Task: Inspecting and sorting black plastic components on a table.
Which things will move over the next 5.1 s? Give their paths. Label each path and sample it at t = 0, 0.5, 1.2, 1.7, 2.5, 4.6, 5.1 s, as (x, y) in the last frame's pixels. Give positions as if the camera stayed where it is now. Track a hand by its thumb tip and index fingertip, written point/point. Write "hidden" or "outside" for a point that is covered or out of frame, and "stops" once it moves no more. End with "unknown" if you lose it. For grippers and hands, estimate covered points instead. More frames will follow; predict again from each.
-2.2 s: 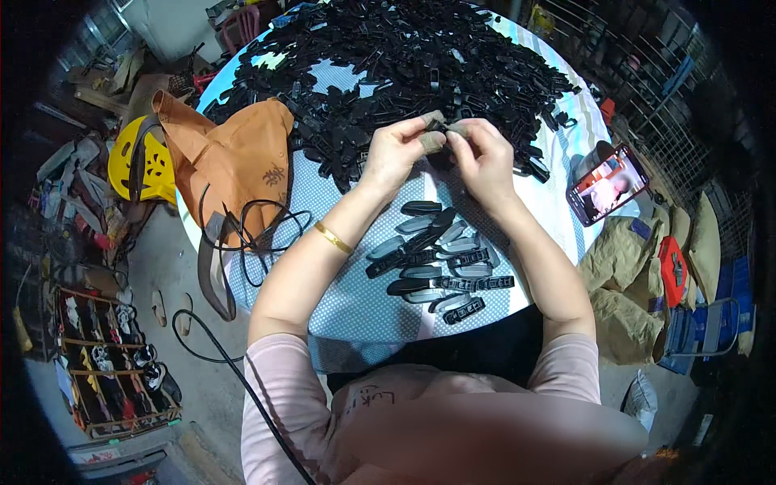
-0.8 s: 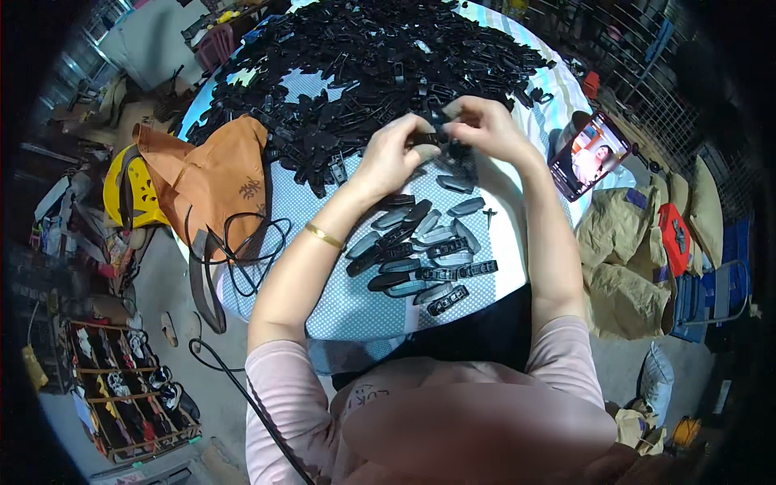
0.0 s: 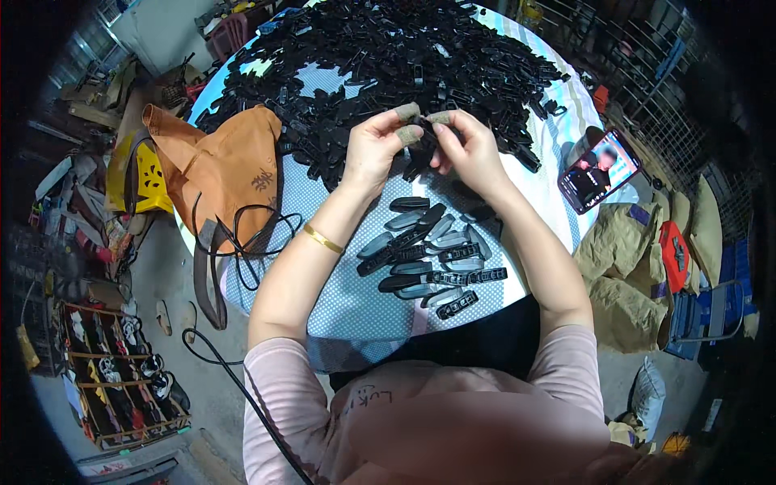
black plastic clip: (424, 126) (426, 129) (458, 213) stops
black plastic clip: hidden hidden hidden (466, 143) (430, 118) (419, 200) (419, 200)
black plastic clip: hidden hidden hidden hidden hidden (455, 120) (440, 124)
left hand: (418, 134)/(416, 113) (416, 128)/(426, 111) (445, 176)/(452, 153) (432, 158)/(431, 147) (423, 122)/(419, 101) (418, 133)/(423, 114) (424, 134)/(434, 110)
right hand: (434, 126)/(426, 125) (419, 149)/(422, 145) (485, 136)/(489, 130) (463, 155)/(478, 148) (435, 132)/(436, 117) (463, 133)/(458, 96) (444, 134)/(447, 124)

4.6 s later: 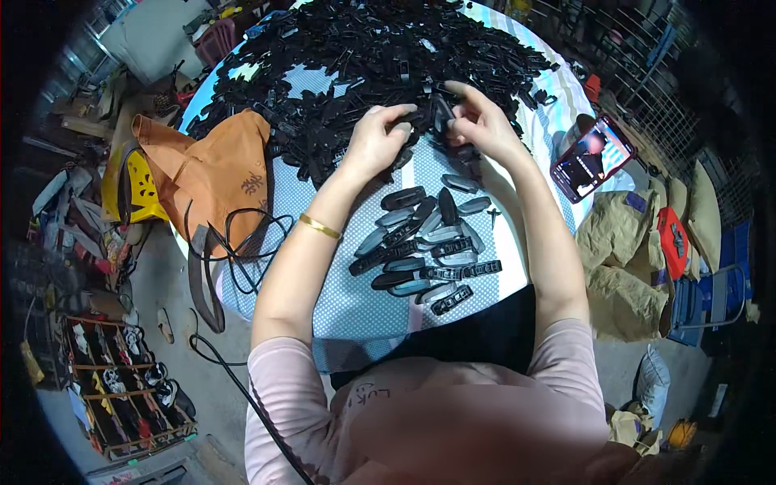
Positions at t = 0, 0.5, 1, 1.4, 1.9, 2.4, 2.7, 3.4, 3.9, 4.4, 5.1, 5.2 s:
black plastic clip: (441, 114) (425, 119) (421, 114) (415, 121) (420, 125) (431, 222) stops
black plastic clip: hidden hidden hidden hidden hidden hidden (444, 153) (413, 117) (412, 123) (431, 145) (464, 262) (464, 262)
left hand: (405, 130)/(411, 110) (411, 129)/(420, 105) (413, 121)/(415, 102) (409, 107)/(415, 96) (409, 110)/(421, 102) (448, 152)/(457, 137) (442, 163)/(444, 152) (405, 121)/(406, 104) (405, 117)/(409, 100) (432, 152)/(440, 134) (415, 153)/(406, 143) (418, 145)/(409, 133)
right hand: (451, 127)/(444, 90) (431, 128)/(434, 119) (437, 105)/(420, 107) (416, 120)/(409, 124) (418, 147)/(417, 141) (475, 120)/(477, 112) (453, 118)/(463, 112) (423, 129)/(423, 108) (415, 131)/(420, 116) (454, 113)/(449, 117) (483, 132)/(483, 127) (485, 140)/(478, 129)

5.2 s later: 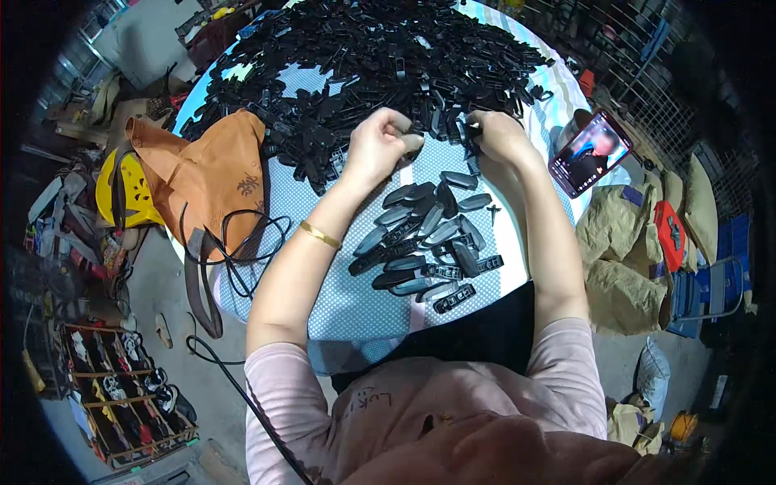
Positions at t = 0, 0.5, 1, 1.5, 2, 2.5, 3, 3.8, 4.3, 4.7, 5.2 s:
black plastic clip: (405, 136) (413, 122) (415, 118) (412, 120) (421, 143) (388, 255) stops
black plastic clip: hidden hidden hidden hidden hidden (390, 169) (403, 125) (407, 119) (413, 119) (418, 125) (440, 186)
left hand: (417, 142)/(406, 130) (400, 114)/(400, 99) (407, 125)/(414, 110) (405, 107)/(411, 93) (419, 130)/(429, 113) (377, 178)/(391, 162) (400, 133)/(403, 107) (399, 129)/(403, 106) (405, 112)/(410, 93) (409, 120)/(424, 106) (451, 207)/(474, 153)
right hand: (483, 136)/(476, 125) (431, 120)/(421, 109) (429, 114)/(419, 111) (411, 124)/(412, 118) (432, 127)/(426, 134) (460, 141)/(466, 117) (440, 122)/(429, 99) (425, 135)/(416, 112) (406, 142)/(406, 133) (406, 145)/(416, 141) (489, 132)/(503, 127)

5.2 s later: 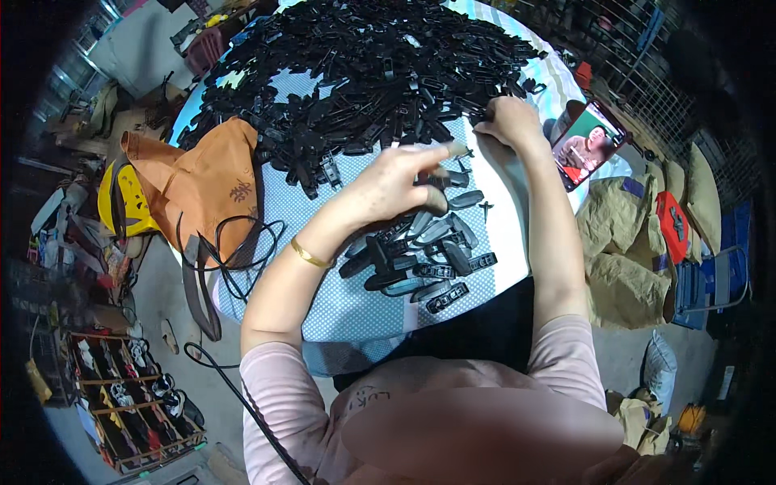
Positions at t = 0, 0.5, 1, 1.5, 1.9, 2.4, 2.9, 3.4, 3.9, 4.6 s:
black plastic clip: (429, 184) (437, 200) (437, 200) (437, 200) (437, 200) (437, 200) (437, 200) hidden hidden hidden
black plastic clip: hidden (465, 113) (431, 117) (415, 114) (428, 107) (405, 118) (395, 122) (419, 159) (424, 260) (424, 260)
black plastic clip: hidden hidden hidden hidden hidden hidden hidden hidden (428, 110) (403, 112)
left hand: (441, 205)/(462, 150) (440, 143)/(450, 125) (421, 129)/(409, 113) (401, 130)/(404, 113) (400, 130)/(400, 107) (395, 123)/(395, 106) (385, 111)/(397, 100) (423, 153)/(433, 137) (415, 131)/(423, 130) (396, 121)/(391, 96)
right hand: (481, 128)/(495, 123) (466, 121)/(469, 105) (432, 110)/(445, 107) (417, 109)/(406, 90) (433, 101)/(432, 80) (415, 114)/(410, 113) (396, 133)/(397, 127) (456, 139)/(464, 108) (421, 118)/(423, 89) (408, 122)/(413, 91)

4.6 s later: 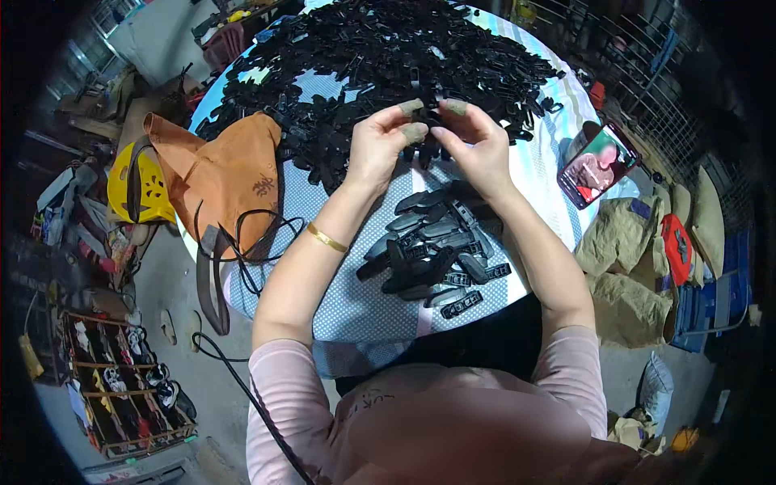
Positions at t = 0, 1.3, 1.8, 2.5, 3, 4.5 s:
black plastic clip: (429, 121) (456, 201) (465, 227) stops
black plastic clip: hidden hidden (472, 119) (405, 130) (427, 128) (429, 135)
left hand: (421, 129)/(417, 105) (458, 200)/(469, 181) (470, 130)/(466, 108) (423, 137)/(415, 118) (427, 138)/(427, 119) (420, 128)/(432, 119)
right hand: (433, 132)/(439, 102) (499, 130)/(495, 121) (484, 126)/(485, 121) (474, 138)/(470, 129) (437, 128)/(431, 125) (416, 155)/(421, 155)

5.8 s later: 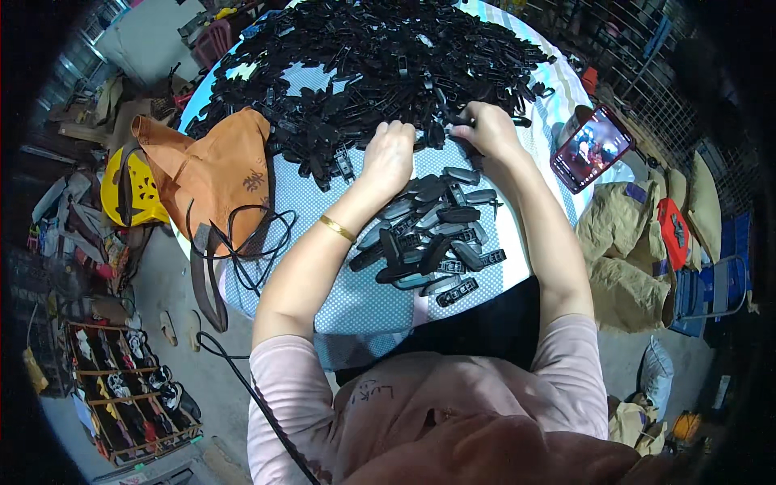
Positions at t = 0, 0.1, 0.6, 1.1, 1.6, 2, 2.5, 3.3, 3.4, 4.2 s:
black plastic clip: (460, 120) (452, 110) (418, 126) (411, 118) (408, 118) (406, 119) (413, 120) (432, 171) (443, 182) hidden
left hand: (404, 146)/(405, 139) (409, 139)/(409, 131) (408, 135)/(411, 119) (404, 132)/(408, 111) (402, 123)/(405, 108) (398, 122)/(403, 104) (396, 110)/(402, 99) (439, 182)/(445, 164) (448, 177)/(455, 164) (429, 150)/(442, 142)
right hand: (455, 125)/(464, 120) (446, 116)/(454, 112) (431, 126)/(425, 111) (414, 133)/(421, 113) (421, 130)/(419, 107) (421, 132)/(419, 110) (409, 132)/(416, 113) (539, 372)/(537, 332) (543, 386)/(549, 364) (462, 120)/(458, 117)

